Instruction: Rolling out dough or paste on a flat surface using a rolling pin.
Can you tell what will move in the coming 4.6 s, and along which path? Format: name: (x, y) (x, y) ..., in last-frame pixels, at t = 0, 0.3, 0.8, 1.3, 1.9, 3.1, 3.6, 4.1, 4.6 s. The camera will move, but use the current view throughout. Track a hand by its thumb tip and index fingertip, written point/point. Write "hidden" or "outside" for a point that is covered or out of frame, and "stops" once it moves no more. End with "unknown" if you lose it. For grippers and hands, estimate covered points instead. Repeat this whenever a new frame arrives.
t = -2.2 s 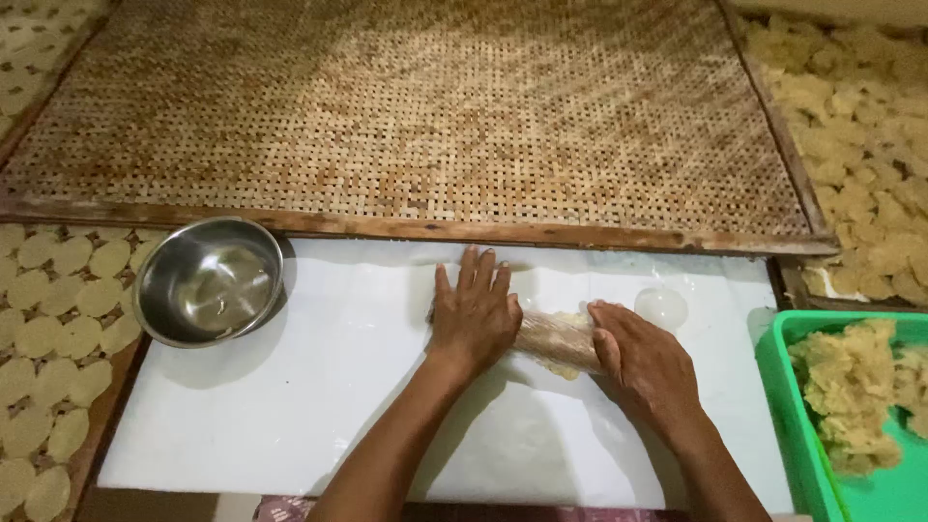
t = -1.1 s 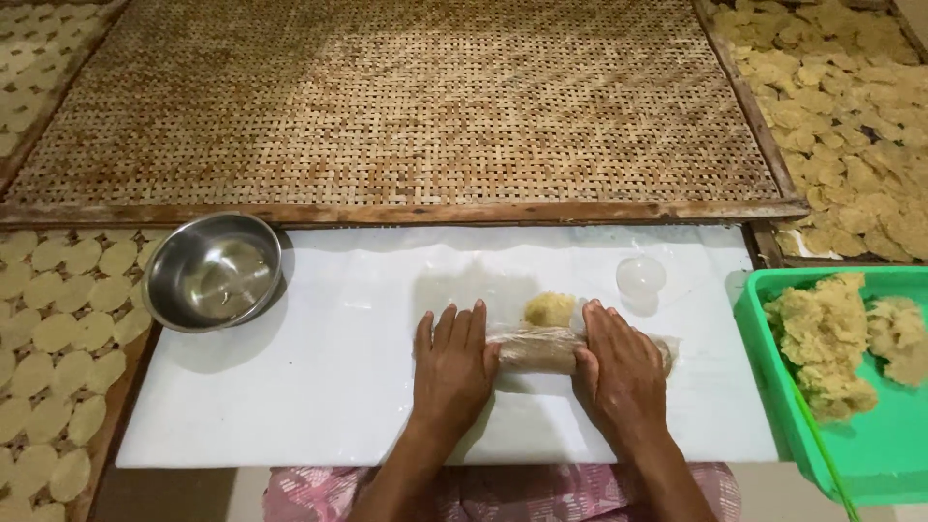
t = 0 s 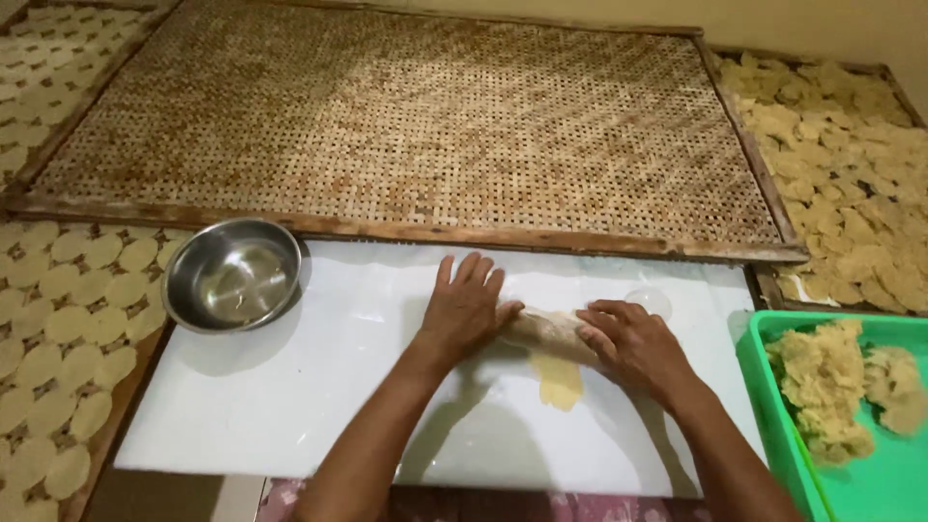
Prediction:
plastic-wrapped wooden rolling pin: (551, 335) (545, 328) (537, 338) (538, 351) (547, 378) (548, 317) (548, 342) (560, 338) (552, 357)
left hand: (519, 304)/(500, 271) (501, 290)/(519, 247) (488, 313)/(486, 273) (488, 335)/(478, 299) (492, 385)/(485, 338) (517, 298)/(490, 251) (521, 340)/(490, 304) (525, 310)/(509, 259) (530, 338)/(506, 302)
right hand: (584, 329)/(582, 313) (581, 316)/(574, 289) (578, 328)/(570, 293) (576, 336)/(576, 304) (591, 375)/(596, 329) (577, 295)/(577, 279) (599, 313)/(590, 289) (582, 299)/(573, 278) (595, 324)/(580, 293)

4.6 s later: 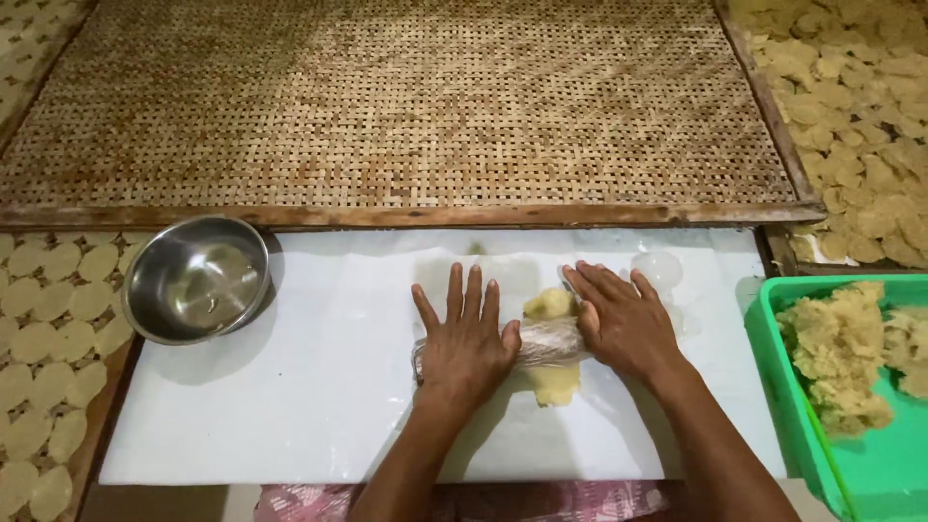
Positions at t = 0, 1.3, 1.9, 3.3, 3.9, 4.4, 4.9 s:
plastic-wrapped wooden rolling pin: (539, 344) (560, 407) (543, 316) (531, 327) (524, 347) (518, 381) (530, 397)
left hand: (514, 326)/(490, 288) (503, 422)/(510, 377) (484, 314)/(509, 269) (488, 292)/(479, 248) (479, 330)/(466, 300) (478, 387)/(464, 341) (489, 431)/(474, 357)
right hand: (584, 306)/(569, 274) (602, 429)/(619, 369) (588, 353)/(589, 302) (572, 312)/(571, 276) (573, 336)/(560, 301) (582, 381)/(561, 338) (583, 446)/(585, 369)

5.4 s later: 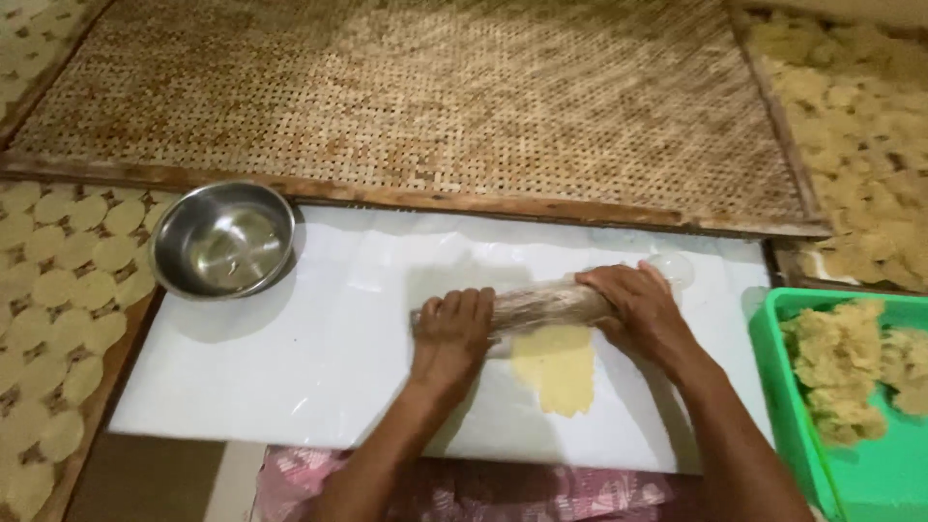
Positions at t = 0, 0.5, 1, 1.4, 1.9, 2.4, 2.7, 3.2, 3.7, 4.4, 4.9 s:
plastic-wrapped wooden rolling pin: (536, 310) (533, 302) (542, 321) (546, 330) (554, 345) (562, 364) (560, 376) (559, 391) (566, 338) (556, 387) (561, 419)
left hand: (486, 340)/(490, 292) (526, 284)/(501, 236) (536, 307)/(502, 272) (544, 323)/(508, 287) (550, 350)/(519, 305) (557, 392)/(532, 332) (552, 407)/(532, 347) (544, 430)/(538, 367) (540, 290)/(542, 240) (520, 392)/(510, 341) (483, 444)/(510, 393)
right hand: (598, 326)/(584, 279) (555, 266)/(550, 232) (580, 277)/(563, 251) (593, 293)/(580, 263) (608, 313)/(598, 288) (624, 352)/(616, 309) (626, 374)/(623, 323) (618, 405)/(628, 357) (613, 298)/(597, 269) (605, 388)/(605, 342) (622, 448)/(617, 396)

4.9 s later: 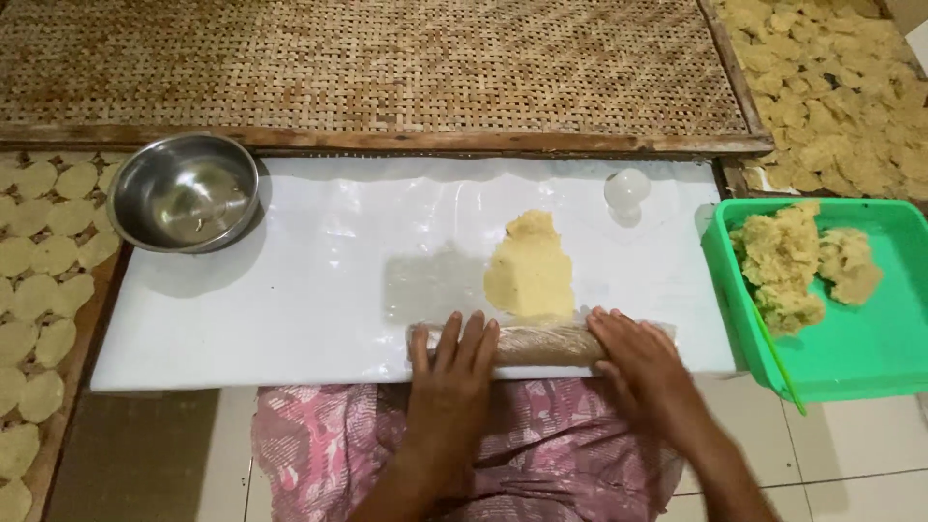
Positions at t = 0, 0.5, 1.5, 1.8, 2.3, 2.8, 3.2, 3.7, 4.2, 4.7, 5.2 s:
plastic-wrapped wooden rolling pin: (539, 345) (555, 348) (552, 342) (548, 345) (538, 247) (527, 239) (527, 244) (523, 249) (520, 259) (523, 272) (528, 278)
left hand: (468, 378)/(489, 323) (484, 365)/(500, 324) (488, 355)/(500, 314) (480, 364)/(496, 319) (492, 261)/(507, 214) (487, 242)/(483, 196) (510, 193)/(500, 139) (491, 208)/(496, 163) (482, 228)/(463, 201) (483, 255)/(464, 227) (486, 265)/(463, 229)
right hand: (597, 365)/(590, 318) (673, 382)/(665, 330) (667, 363)/(660, 357) (673, 346)/(688, 313) (606, 286)/(604, 230) (582, 275)/(574, 222) (568, 218)/(564, 181) (558, 223)/(551, 196) (560, 229)/(549, 200) (565, 252)/(554, 216) (650, 297)/(642, 289)

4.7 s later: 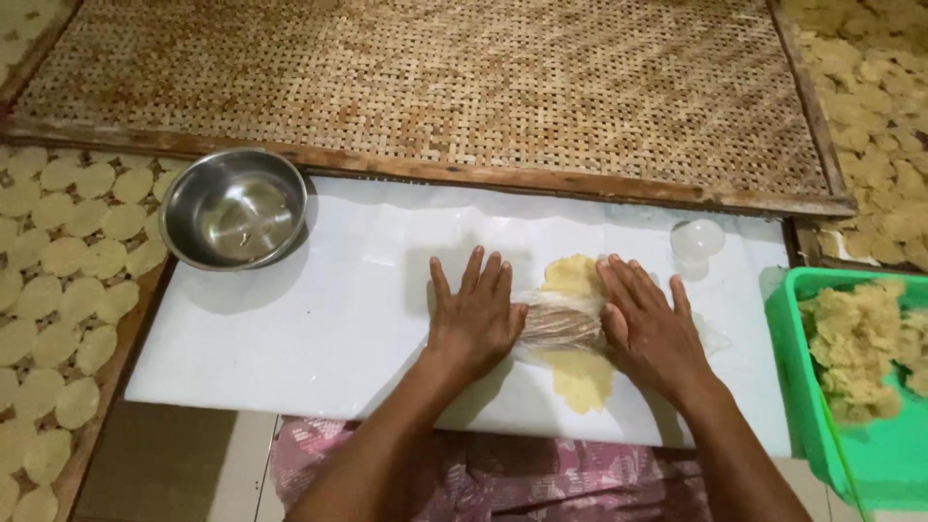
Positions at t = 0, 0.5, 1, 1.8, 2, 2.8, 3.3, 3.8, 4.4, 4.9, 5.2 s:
plastic-wrapped wooden rolling pin: (563, 323) (567, 328) (567, 328) (557, 313) (555, 316) (559, 348) (562, 375) (556, 312) (555, 318) (553, 330) (552, 332)
left hand: (523, 304)/(503, 270) (524, 313)/(503, 271) (523, 309)/(504, 273) (514, 279)/(490, 288) (539, 307)/(536, 273) (514, 356)/(522, 340) (519, 395)/(511, 363) (530, 327)/(522, 282) (518, 291)/(513, 254) (516, 310)/(502, 279) (515, 318)/(501, 286)
right hand: (610, 308)/(600, 266) (699, 363)/(690, 352) (694, 349)/(697, 339) (677, 318)/(671, 308) (649, 330)/(642, 292) (609, 390)/(625, 337) (624, 418)/(629, 364) (605, 341)/(610, 297) (605, 302)/(592, 266) (607, 314)/(595, 275) (609, 319)/(597, 281)

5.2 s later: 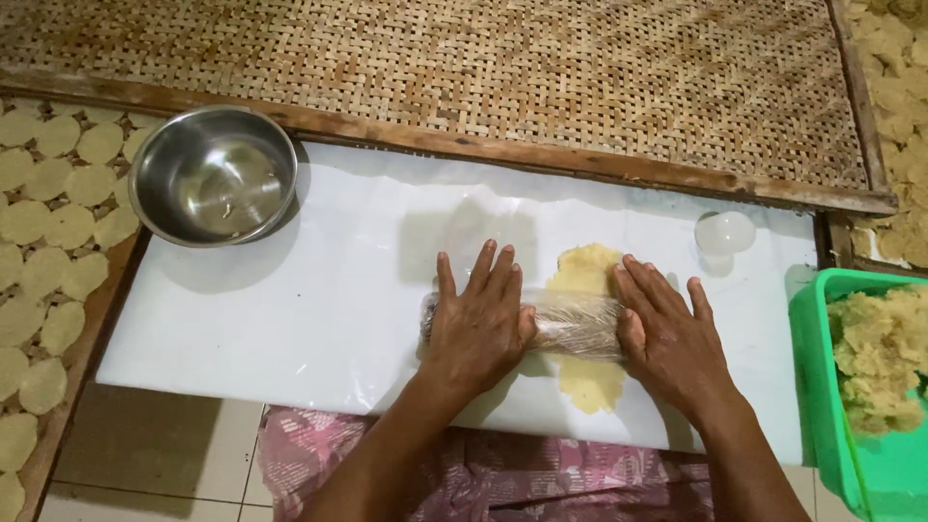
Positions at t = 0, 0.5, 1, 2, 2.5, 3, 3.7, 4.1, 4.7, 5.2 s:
plastic-wrapped wooden rolling pin: (566, 325) (565, 336) (564, 351) (586, 353) (584, 394) (604, 309) (590, 387) (579, 400) (584, 407) (588, 346)
left hand: (528, 309)/(513, 271) (524, 331)/(511, 294) (519, 355)/(512, 310) (531, 338)/(550, 322) (575, 409)/(550, 333) (565, 243)/(578, 176) (530, 386)/(546, 350) (499, 393)/(516, 359) (539, 416)/(522, 350) (525, 296)/(531, 235)
right hand: (629, 313)/(617, 269) (627, 327)/(615, 284) (631, 359)/(622, 305) (648, 400)/(668, 350) (633, 408)/(652, 382) (675, 273)/(677, 281) (657, 416)/(659, 367) (650, 450)/(649, 401) (631, 427)/(650, 384) (670, 316)/(666, 315)

